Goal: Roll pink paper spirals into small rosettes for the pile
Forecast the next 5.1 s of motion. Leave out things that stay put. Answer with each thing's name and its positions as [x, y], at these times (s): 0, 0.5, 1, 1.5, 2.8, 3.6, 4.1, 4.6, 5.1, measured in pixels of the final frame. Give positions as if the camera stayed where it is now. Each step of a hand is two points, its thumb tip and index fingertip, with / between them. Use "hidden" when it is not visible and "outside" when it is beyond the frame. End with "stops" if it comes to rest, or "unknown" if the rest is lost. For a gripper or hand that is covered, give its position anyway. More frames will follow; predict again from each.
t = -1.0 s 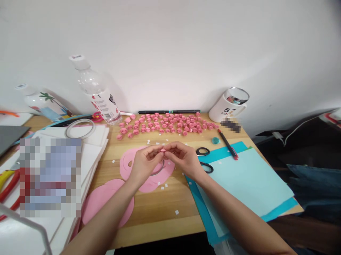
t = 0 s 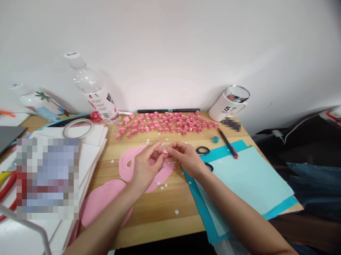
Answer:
small pink paper rosette: [165, 152] [162, 150] [211, 128] [212, 124] hidden hidden hidden hidden hidden
pink paper spiral strip: hidden hidden hidden hidden [157, 161] [171, 156] [168, 156] [175, 137] [165, 153]
thin roll of tape: [153, 164] [153, 164] [153, 164] [151, 160] hidden [131, 157] stops
left hand: [163, 154]/[165, 144] [162, 153]/[163, 149] [156, 149]/[156, 141] [165, 162]/[165, 148] [137, 146]/[135, 131] [160, 146]/[161, 143] [162, 149]/[160, 147] [165, 151]/[166, 163] [162, 148]/[163, 156]
right hand: [168, 149]/[167, 151] [164, 156]/[162, 148] [212, 129]/[209, 129] [215, 127]/[211, 125] [168, 165]/[165, 155] [175, 142]/[172, 145] [173, 152]/[166, 147] [183, 139]/[181, 134] [177, 142]/[173, 138]

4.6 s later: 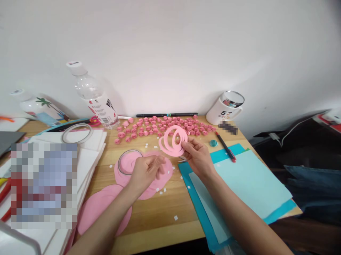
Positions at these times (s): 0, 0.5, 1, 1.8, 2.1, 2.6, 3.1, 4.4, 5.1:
pink paper spiral strip: [174, 141] [164, 158] [163, 169] [161, 169] [162, 170] [162, 169] [163, 173] [163, 172] [165, 171]
left hand: [164, 156]/[165, 167] [161, 153]/[162, 161] [163, 155]/[165, 157] [159, 152]/[162, 152] [161, 153]/[163, 154] [165, 155]/[164, 159] [166, 158]/[166, 163] [166, 157]/[166, 160] [165, 157]/[166, 158]
right hand: [181, 144]/[179, 139] [176, 146]/[172, 143] [167, 156]/[168, 156] [168, 156]/[166, 154] [168, 156]/[167, 157] [170, 156]/[165, 158] [167, 161]/[166, 159] [168, 159]/[165, 157] [169, 159]/[169, 156]

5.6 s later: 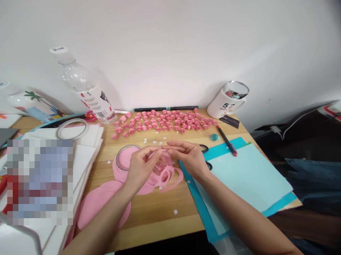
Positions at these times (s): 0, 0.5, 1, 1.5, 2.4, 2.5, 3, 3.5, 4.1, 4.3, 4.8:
left hand: [163, 151]/[164, 154] [165, 152]/[165, 154] [167, 155]/[166, 151] [164, 153]/[163, 145] [162, 149]/[163, 146] [164, 151]/[164, 148] [164, 151]/[165, 156] [161, 149]/[163, 152] [164, 152]/[165, 153] stops
right hand: [169, 152]/[167, 144] [169, 152]/[168, 144] [170, 150]/[173, 144] [172, 149]/[176, 143] [171, 148]/[171, 141] [170, 149]/[171, 142] [169, 151]/[170, 146] [172, 149]/[171, 143] [168, 152]/[169, 150] [168, 152]/[167, 150] [167, 154]/[169, 152]

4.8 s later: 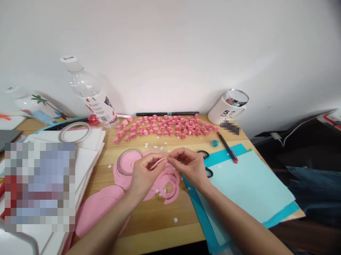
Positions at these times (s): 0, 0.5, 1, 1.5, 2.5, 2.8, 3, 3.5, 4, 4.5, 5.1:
right hand: [168, 160]/[171, 158] [169, 161]/[169, 158] [171, 161]/[170, 155] [169, 164]/[169, 156] [170, 159]/[170, 152] [170, 160]/[170, 153] [170, 160]/[169, 152] [170, 160]/[170, 151] stops

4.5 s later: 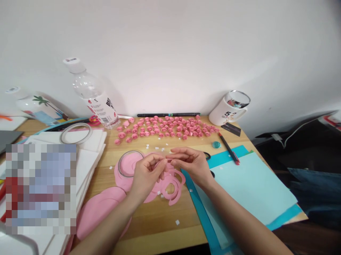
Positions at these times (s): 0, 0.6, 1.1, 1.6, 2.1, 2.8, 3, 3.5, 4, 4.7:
pink paper spiral strip: [171, 184] [171, 184] [172, 185] [172, 186] [176, 194] [176, 189] [177, 182] [177, 183] [175, 183] [176, 180]
left hand: [168, 160]/[166, 164] [168, 161]/[167, 164] [170, 163]/[172, 171] [172, 166]/[175, 174] [181, 180]/[176, 189] [170, 163]/[168, 174] [168, 161]/[170, 169] [167, 159]/[170, 166] [166, 158]/[170, 157] [164, 157]/[169, 155]
right hand: [172, 162]/[171, 151] [172, 161]/[172, 151] [171, 168]/[173, 156] [172, 173]/[172, 157] [171, 194]/[165, 165] [172, 163]/[168, 160] [175, 159]/[171, 157] [174, 157]/[178, 155] [174, 158]/[177, 156] [175, 156]/[175, 154]

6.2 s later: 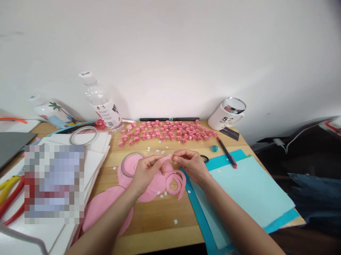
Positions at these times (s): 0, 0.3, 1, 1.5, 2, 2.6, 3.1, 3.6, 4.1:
pink paper spiral strip: [174, 181] [174, 180] [175, 180] [174, 180] [174, 179] [174, 172] [177, 173] stops
left hand: [165, 160]/[170, 160] [165, 160]/[170, 160] [165, 160]/[170, 161] [165, 160]/[170, 159] [165, 160]/[170, 158] [164, 160]/[169, 164] [165, 160]/[169, 163] [164, 159]/[166, 168] [163, 159]/[166, 164]

